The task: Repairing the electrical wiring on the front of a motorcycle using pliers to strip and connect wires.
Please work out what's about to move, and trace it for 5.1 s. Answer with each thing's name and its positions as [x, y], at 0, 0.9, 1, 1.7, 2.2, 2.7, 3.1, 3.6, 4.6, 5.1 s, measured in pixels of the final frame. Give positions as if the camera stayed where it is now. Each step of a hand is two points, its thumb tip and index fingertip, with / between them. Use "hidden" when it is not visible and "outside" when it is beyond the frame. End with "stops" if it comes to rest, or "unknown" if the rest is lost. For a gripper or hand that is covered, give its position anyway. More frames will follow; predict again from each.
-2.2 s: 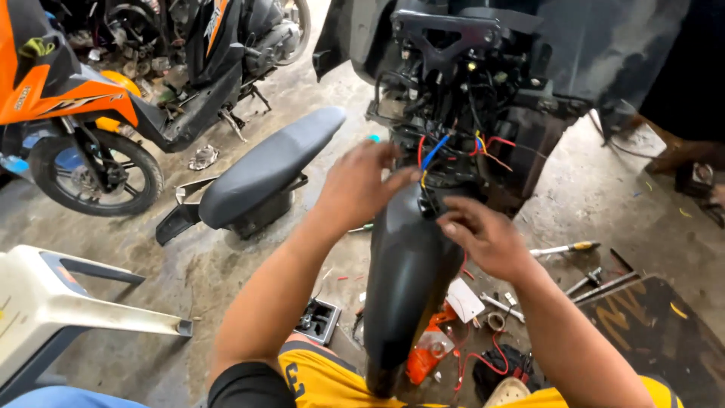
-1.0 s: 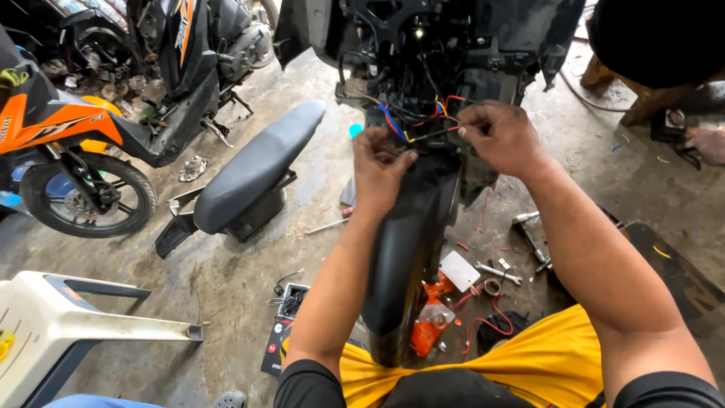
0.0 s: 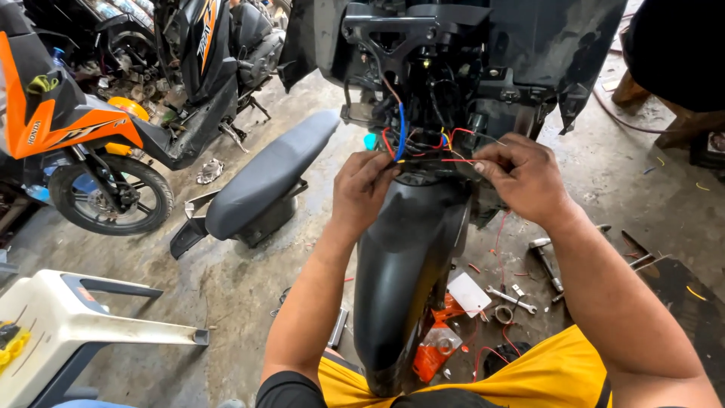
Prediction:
long thin red wire: [502, 227] [512, 232] [509, 224] [512, 231] [518, 234] [517, 231] [515, 232] [509, 223] [497, 216] [495, 215]
blue-sleeved wire: [402, 129] [395, 150] [386, 149] [386, 144] [387, 147] [393, 150] [395, 152] stops
left hand: [397, 168]/[392, 158] [405, 187]/[386, 150] [402, 182]/[382, 147] [395, 164]/[381, 151] [388, 162]/[383, 162] [394, 166]/[390, 166] [394, 168]/[389, 167] [397, 171]/[392, 170] stops
right hand: [476, 165]/[477, 159] [483, 161]/[481, 158] [479, 157]/[478, 150] [475, 162]/[474, 159] [472, 162]/[473, 159] [477, 162]/[477, 155] [477, 169]/[476, 165] [475, 155]/[471, 149] [465, 152]/[465, 152] [464, 152]/[464, 150]

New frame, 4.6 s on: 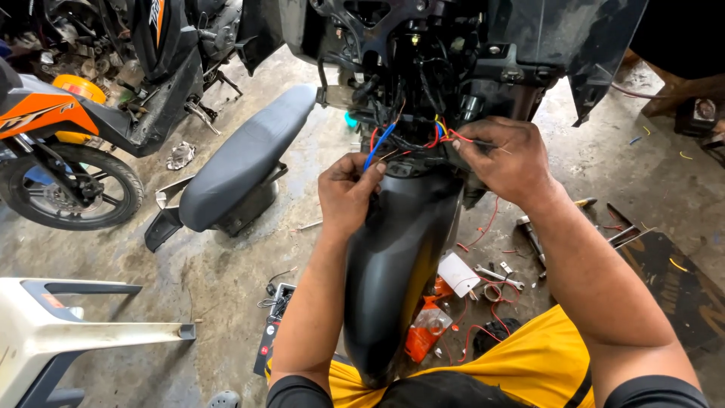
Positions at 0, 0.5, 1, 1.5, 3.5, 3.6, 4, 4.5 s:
long thin red wire: [495, 211] [493, 209] [499, 218] [469, 238] [459, 304] [457, 304] [468, 270] [460, 260]
blue-sleeved wire: [381, 143] [378, 143] [379, 144] [370, 179] stops
small dark pliers: hidden hidden hidden hidden hidden hidden [435, 265] [429, 245]
left hand: [382, 165]/[376, 164] [381, 165]/[376, 163] [388, 179]/[365, 150] [426, 231]/[431, 221] [413, 270]/[418, 261] [412, 264]/[415, 256] [414, 247]/[412, 245] [413, 249]/[410, 246]
right hand: [458, 138]/[458, 138] [457, 138]/[457, 136] [466, 147]/[467, 143] [439, 223]/[440, 223] unknown

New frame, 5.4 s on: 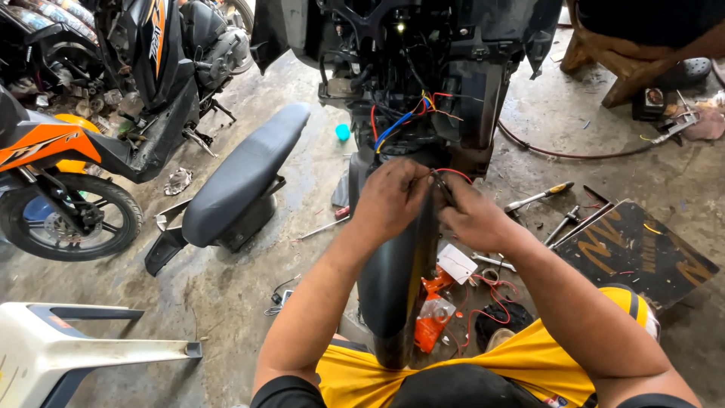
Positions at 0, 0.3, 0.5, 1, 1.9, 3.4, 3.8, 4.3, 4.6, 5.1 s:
long thin red wire: [462, 175] [459, 174] [458, 171] [448, 178] [461, 199] [458, 163] [458, 168] [452, 174] [446, 178] [458, 175]
small dark pliers: [442, 186] [442, 188] [442, 188] [445, 202] [519, 222] hidden hidden hidden hidden hidden
left hand: [428, 175]/[427, 173] [429, 178]/[427, 175] [431, 181]/[426, 177] [439, 193]/[410, 197] [441, 181]/[442, 172] [425, 134]/[428, 122] [410, 127]/[416, 106] [374, 121]/[385, 110] [340, 121]/[340, 108] [418, 130]/[428, 113]
right hand: [444, 210]/[437, 191] [438, 219]/[429, 204] [441, 221]/[433, 210] [441, 225]/[435, 211] [502, 270]/[504, 249] [436, 122]/[437, 121] [438, 120]/[436, 118] [438, 121]/[435, 122] stops

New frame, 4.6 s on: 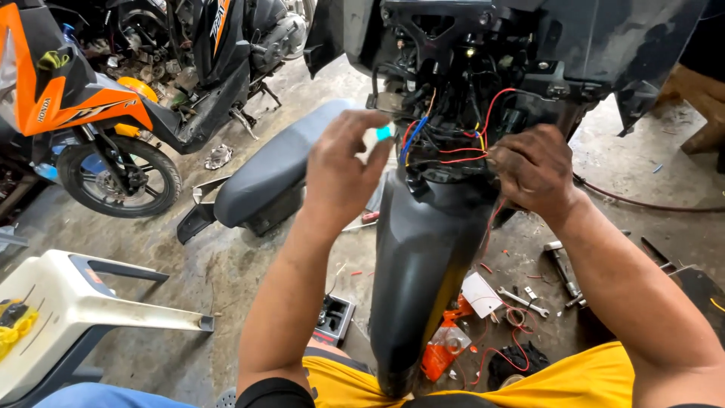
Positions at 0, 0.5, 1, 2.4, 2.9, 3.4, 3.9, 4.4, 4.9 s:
long thin red wire: [494, 215] [509, 216] [516, 213] [492, 227] [489, 231] [495, 225] [504, 203] stops
red and yellow wire bundle: [483, 136] [493, 128] [498, 137] [486, 145] [478, 144] stops
left hand: [390, 139]/[392, 126] [472, 158]/[487, 142] [481, 166]/[486, 161] [481, 169]/[481, 156] [475, 163]/[480, 158] [475, 164]/[479, 160] [470, 161]/[472, 161] [471, 160]/[478, 158] [469, 161]/[480, 157]
right hand: [495, 156]/[491, 156] [500, 156]/[496, 155] [502, 157]/[501, 156] [490, 162]/[490, 164] [483, 160]/[483, 160] [483, 164]/[483, 161] [497, 160]/[486, 152] [480, 144]/[483, 121] [488, 143]/[490, 122]

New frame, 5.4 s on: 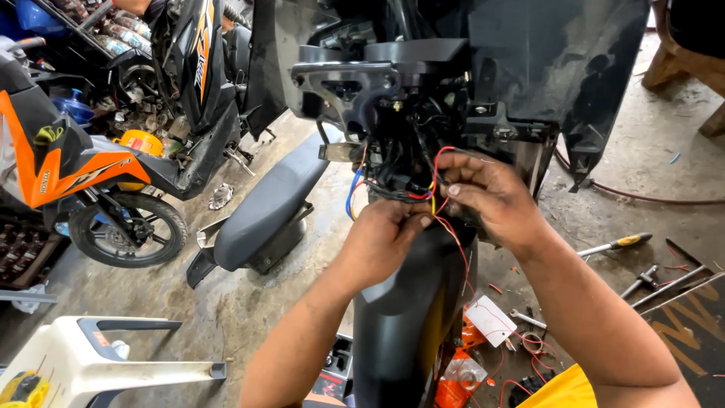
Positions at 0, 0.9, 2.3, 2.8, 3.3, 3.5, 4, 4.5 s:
long thin red wire: [463, 256] [459, 258] [448, 299] [466, 303] [489, 304] [508, 302] [509, 287] [494, 270]
red and yellow wire bundle: [434, 193] [433, 196] [437, 201] [434, 200] [444, 198] [447, 196] [448, 178] [429, 169]
left hand: [429, 220]/[434, 214] [430, 220]/[430, 213] [431, 223]/[435, 212] [429, 226]/[439, 214] [436, 230]/[448, 216] [434, 227]/[448, 213] [441, 216]/[463, 198] [431, 203]/[442, 193]
right hand: [446, 190]/[438, 165] [482, 217]/[473, 198] [436, 235]/[460, 208] [438, 221]/[440, 216] [456, 219]/[454, 215] [466, 211]/[454, 210] [467, 204]/[464, 202] [460, 203]/[454, 203]

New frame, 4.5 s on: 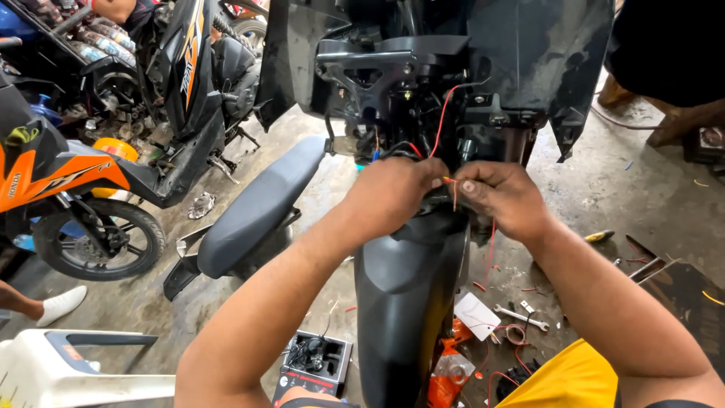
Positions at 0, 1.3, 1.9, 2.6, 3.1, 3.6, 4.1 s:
long thin red wire: [493, 240] [456, 188] [465, 230] [468, 232] [470, 228] [451, 193] [462, 234]
red and yellow wire bundle: [433, 152] [437, 160] [435, 167] [434, 166] [432, 167] [429, 165] [425, 166]
right hand: [460, 182]/[455, 184] [456, 188]/[454, 186] [455, 190]/[455, 194] [461, 197]/[459, 207] [455, 189]/[455, 199] [449, 190]/[448, 190] [449, 194]/[450, 193]

